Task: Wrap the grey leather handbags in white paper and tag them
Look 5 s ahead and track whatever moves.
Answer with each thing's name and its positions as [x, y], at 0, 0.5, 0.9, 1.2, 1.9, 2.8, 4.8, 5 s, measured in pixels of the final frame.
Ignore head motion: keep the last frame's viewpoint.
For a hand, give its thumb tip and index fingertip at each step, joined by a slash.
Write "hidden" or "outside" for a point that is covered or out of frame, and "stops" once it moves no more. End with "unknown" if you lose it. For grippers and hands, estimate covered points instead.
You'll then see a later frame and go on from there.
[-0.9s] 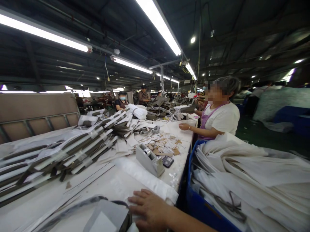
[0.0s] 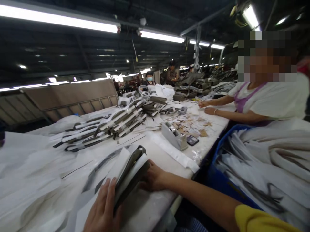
grey leather handbag with white paper wrapping: [114, 184] [121, 183] [125, 189] [125, 196] [122, 197] [114, 195] [118, 196] [114, 195]
small translucent white paper strip: hidden hidden [162, 229] [162, 229] [162, 229] [162, 229] [162, 229] [147, 195]
right hand: [139, 188]/[137, 178] [143, 199]/[142, 187] [154, 207]/[149, 206] [145, 163]/[140, 163] [128, 166]/[133, 162] [139, 181]/[130, 180] [134, 174]/[135, 174] [146, 179]/[142, 179]

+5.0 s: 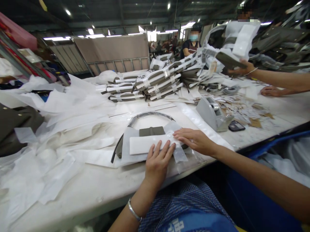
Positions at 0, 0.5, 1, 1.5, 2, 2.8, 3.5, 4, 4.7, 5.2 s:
small translucent white paper strip: [179, 153] [180, 160] [186, 164] [189, 175] [199, 179] [199, 179] [199, 186] [199, 191] [184, 142] [173, 137]
left hand: [165, 155]/[175, 145] [166, 155]/[175, 144] [166, 155]/[176, 144] [166, 155]/[176, 145] [166, 154]/[174, 144] [174, 154]/[174, 144] [165, 153]/[176, 145] [170, 152]/[174, 144] [165, 151]/[174, 145] [168, 151]/[172, 145]
right hand: [179, 141]/[174, 140] [186, 172]/[180, 166] [189, 174]/[185, 176] [196, 185]/[191, 185] [186, 153]/[180, 153] [183, 157]/[178, 155] [186, 174]/[180, 171] [196, 178]/[184, 178] [172, 139]/[172, 140] [172, 140]/[172, 140]

